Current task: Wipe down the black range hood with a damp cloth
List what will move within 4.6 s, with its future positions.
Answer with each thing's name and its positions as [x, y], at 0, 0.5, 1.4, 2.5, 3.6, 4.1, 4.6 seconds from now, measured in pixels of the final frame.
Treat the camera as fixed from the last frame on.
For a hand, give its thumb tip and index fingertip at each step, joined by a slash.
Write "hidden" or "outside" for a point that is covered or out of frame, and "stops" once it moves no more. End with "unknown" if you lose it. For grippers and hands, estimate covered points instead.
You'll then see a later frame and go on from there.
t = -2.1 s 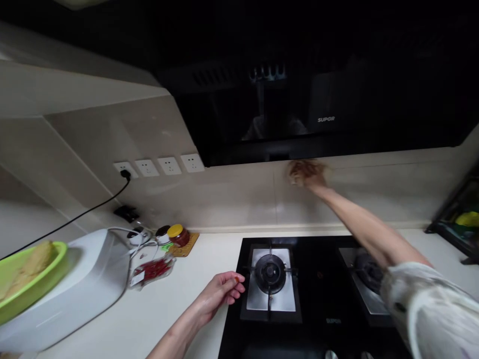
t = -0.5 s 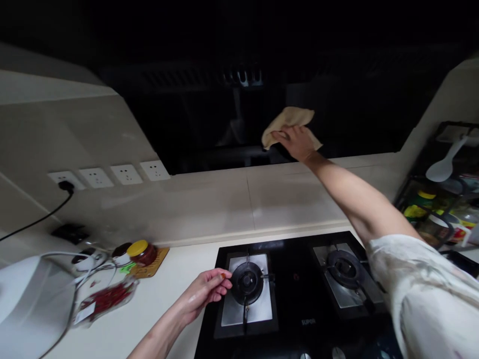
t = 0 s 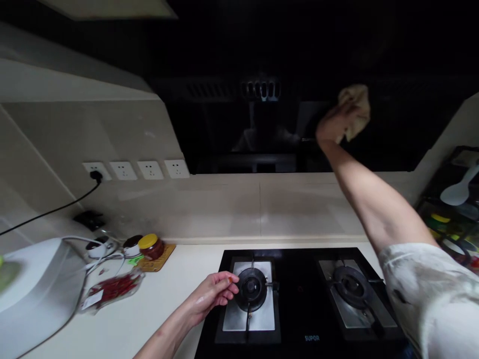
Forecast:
beige cleaning cloth: [355, 108] [243, 114] [214, 113] [205, 173] hidden [259, 179] [211, 181]
left hand: [237, 278]/[238, 283] [238, 278]/[238, 279] [210, 293]/[214, 293] [201, 295]/[206, 300] [198, 290]/[198, 291] [208, 283]/[213, 286] [191, 292]/[194, 294]
right hand: [341, 106]/[349, 97] [245, 129]/[237, 121] [204, 128]/[201, 115] [202, 181]/[197, 177] unknown

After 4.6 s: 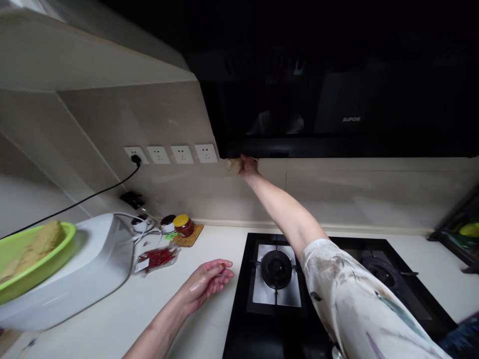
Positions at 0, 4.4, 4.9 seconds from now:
beige cleaning cloth: [237, 166] [372, 136] hidden
left hand: [230, 265]/[231, 267] [301, 176]/[300, 152] [302, 177]/[302, 152]
right hand: [239, 155]/[243, 157] [363, 141]/[359, 133] unknown

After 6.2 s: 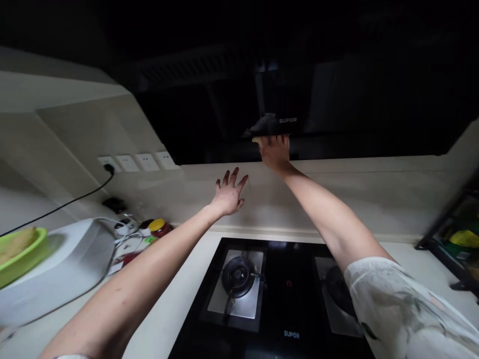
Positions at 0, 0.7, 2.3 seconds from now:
beige cleaning cloth: [263, 141] [182, 148] [411, 64]
left hand: [241, 200]/[245, 176] [176, 239]/[183, 221] [220, 238]/[229, 230]
right hand: [260, 145]/[259, 135] [184, 149]/[183, 148] [322, 86]/[323, 68]

